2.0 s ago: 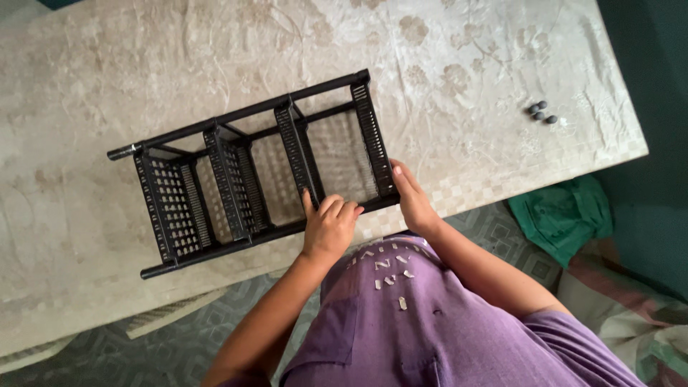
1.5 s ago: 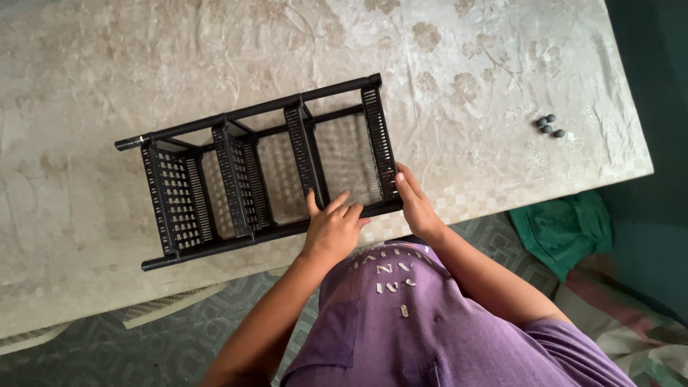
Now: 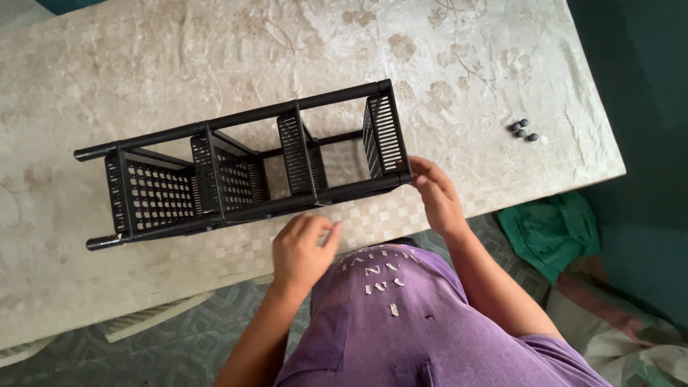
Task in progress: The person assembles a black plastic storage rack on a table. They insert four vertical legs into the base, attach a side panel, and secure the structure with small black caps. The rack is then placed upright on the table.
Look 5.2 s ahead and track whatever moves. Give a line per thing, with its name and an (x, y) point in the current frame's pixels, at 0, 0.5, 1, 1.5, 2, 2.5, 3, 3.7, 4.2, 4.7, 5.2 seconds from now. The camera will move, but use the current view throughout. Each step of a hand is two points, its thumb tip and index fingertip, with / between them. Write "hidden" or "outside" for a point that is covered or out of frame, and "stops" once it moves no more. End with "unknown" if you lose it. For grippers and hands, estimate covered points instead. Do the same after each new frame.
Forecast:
left hand: (338, 223)/(326, 226) (364, 192)/(364, 179) (367, 193)/(361, 178) (369, 188)/(356, 178) (372, 198)/(360, 174) (370, 195)/(365, 177) (371, 195)/(363, 173) (321, 136)/(271, 100) (315, 199)/(276, 181) (326, 232)/(307, 208) (362, 210)/(354, 196)
right hand: (421, 182)/(410, 169) (420, 170)/(405, 163) (420, 171)/(402, 162) (416, 170)/(401, 162) (417, 169)/(401, 159) (413, 173)/(407, 158) (397, 183)/(417, 148) (396, 142)/(393, 128) (384, 198)/(382, 184) (402, 198)/(396, 175) (401, 188)/(394, 175)

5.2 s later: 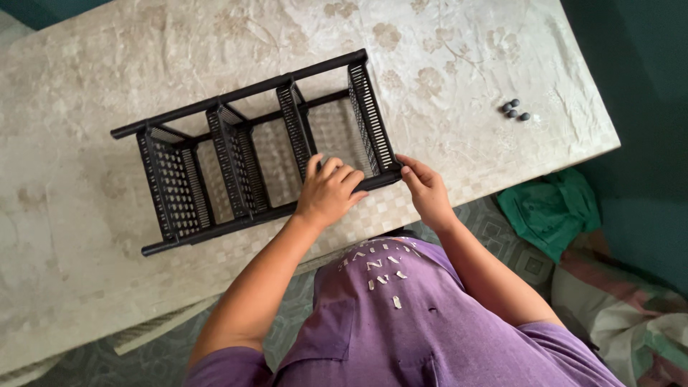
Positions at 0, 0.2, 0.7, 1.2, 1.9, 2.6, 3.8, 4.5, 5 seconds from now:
black plastic storage rack: (263, 156) (262, 156) (260, 158) (252, 156) (247, 158) (247, 165) (262, 151) stops
left hand: (367, 193)/(357, 180) (365, 194)/(353, 188) (368, 191)/(354, 187) (364, 195)/(350, 186) (355, 196)/(345, 187) (294, 133)/(269, 113) (370, 176)/(364, 163) (374, 176)/(368, 160) (378, 173)/(369, 162)
right hand: (403, 169)/(395, 157) (402, 169)/(394, 157) (401, 170)/(394, 156) (391, 177)/(385, 165) (387, 178)/(383, 167) (361, 136)/(362, 122) (421, 142)/(408, 143) (420, 146)/(407, 148) (417, 146)/(405, 146)

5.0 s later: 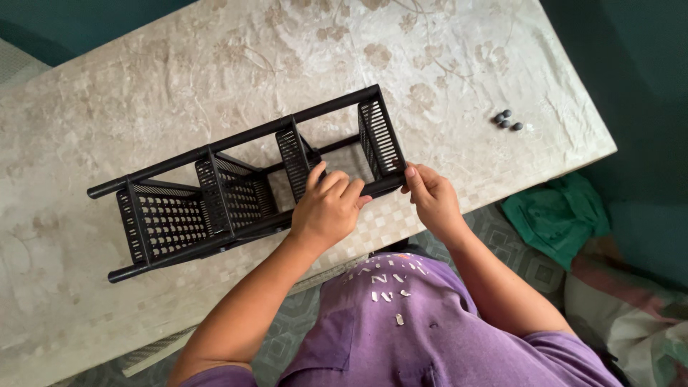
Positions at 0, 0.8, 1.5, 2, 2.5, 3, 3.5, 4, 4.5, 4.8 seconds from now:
black plastic storage rack: (258, 184) (253, 182) (266, 180) (271, 182) (268, 186) (261, 185) (267, 188) (273, 198) (269, 207) (259, 203)
left hand: (370, 199)/(361, 188) (313, 181)/(265, 141) (337, 233)/(322, 218) (366, 218)/(360, 201) (360, 220)/(356, 205) (314, 196)/(282, 165) (317, 215)/(286, 171) (263, 131)/(267, 141) (254, 141)/(269, 140) (263, 134)/(257, 143)
right hand: (409, 170)/(399, 169) (388, 161)/(386, 141) (411, 195)/(403, 180) (409, 193)/(400, 184) (405, 200)/(397, 196) (391, 178)/(383, 161) (419, 159)/(406, 146) (390, 126)/(384, 112) (371, 144)/(380, 121) (381, 144)/(385, 123)

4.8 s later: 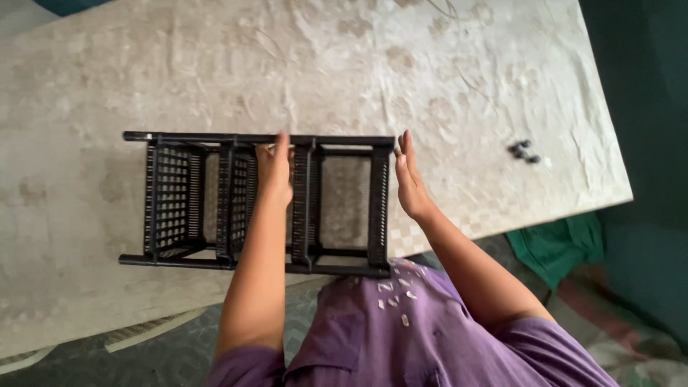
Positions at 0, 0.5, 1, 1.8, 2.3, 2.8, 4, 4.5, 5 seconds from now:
black plastic storage rack: (267, 202) (266, 193) (282, 186) (270, 199) (259, 198) (276, 186) (417, 172) (423, 202) (426, 231)
small black cap: (519, 155) (519, 155) (519, 155) (520, 160) (517, 175) (407, 224) (433, 343) (432, 349) (421, 363)
left hand: (280, 132)/(272, 138) (314, 223)/(290, 206) (329, 215)/(305, 195) (385, 220)/(363, 194) (365, 209)/(355, 192) (365, 241)/(351, 226) (356, 229)/(348, 214) (364, 244)/(350, 226) (399, 292)/(380, 262)
right hand: (403, 161)/(408, 137) (397, 230)/(386, 223) (409, 212)/(396, 201) (511, 159)/(519, 150) (505, 173)/(513, 169) (409, 222)/(403, 213) (421, 298)/(422, 277) (416, 304)/(418, 290) (414, 320)/(407, 299)

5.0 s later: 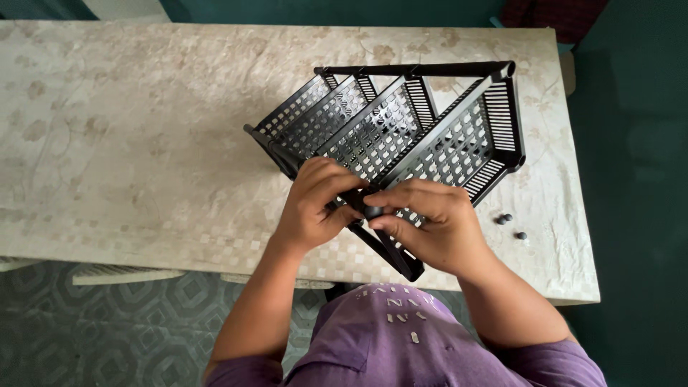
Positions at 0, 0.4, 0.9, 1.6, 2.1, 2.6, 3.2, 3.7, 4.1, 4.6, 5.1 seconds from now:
black plastic storage rack: (398, 153) (395, 151) (401, 146) (401, 128) (386, 113) (379, 115) (365, 114) (359, 107) (367, 111) (371, 117) (373, 117)
small black cap: (373, 212) (378, 213) (387, 207) (381, 186) (326, 150) (290, 138) (286, 135) (271, 120) (285, 121) (295, 124) (303, 127)
small black cap: (501, 220) (501, 220) (501, 220) (501, 220) (501, 220) (501, 220) (475, 207) (458, 210) (399, 226) (381, 214) (383, 210)
left hand: (366, 213)/(357, 182) (373, 215)/(368, 187) (383, 217)/(377, 189) (377, 192)/(367, 173) (334, 160)/(292, 128) (381, 221)/(372, 200) (374, 215)/(362, 189) (360, 213)/(352, 192) (372, 218)/(363, 192) (379, 221)/(369, 197) (378, 222)/(373, 202)
right hand: (373, 225)/(372, 201) (386, 218)/(379, 205) (391, 219)/(382, 185) (398, 210)/(392, 172) (430, 192)/(420, 180) (433, 192)/(425, 187) (472, 215)/(478, 205) (449, 210)/(455, 208) (403, 241)/(403, 225) (382, 228)/(386, 208) (381, 228)/(389, 203)

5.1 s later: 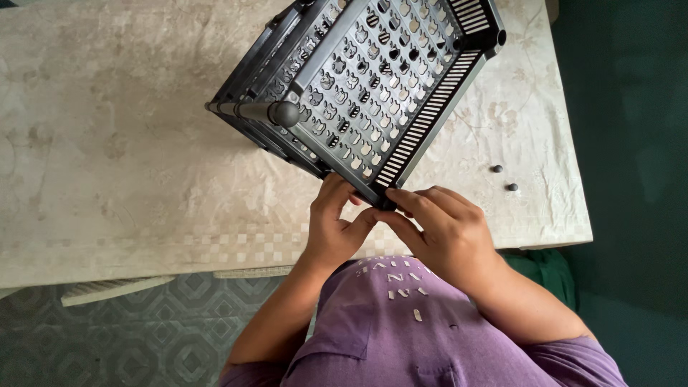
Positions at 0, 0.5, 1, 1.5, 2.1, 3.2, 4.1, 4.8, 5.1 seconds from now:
black plastic storage rack: (363, 88) (355, 86) (355, 87) (366, 86) (295, 100) (284, 145) (291, 139) (277, 133) (277, 132)
small black cap: (284, 113) (282, 110) (274, 122) (275, 125) (151, 110) (151, 195) (161, 176) (153, 180) (153, 174)
small black cap: (388, 203) (389, 199) (387, 205) (389, 207) (269, 227) (291, 262) (284, 257) (260, 253) (258, 248)
small black cap: (496, 169) (496, 169) (496, 169) (496, 169) (496, 169) (508, 167) (476, 153) (417, 136) (414, 142)
left hand: (381, 208)/(373, 187) (381, 201)/(372, 180) (377, 207)/(369, 187) (374, 208)/(367, 191) (284, 203)/(266, 191) (406, 171)/(404, 149) (417, 161)/(410, 139) (400, 161)/(402, 144) (397, 158)/(398, 141)
right hand: (386, 217)/(393, 190) (394, 212)/(401, 198) (393, 223)/(398, 202) (380, 218)/(390, 205) (412, 120)/(425, 82) (493, 169)/(500, 158) (456, 165)/(462, 144) (417, 153)/(420, 136) (412, 153)/(422, 136)

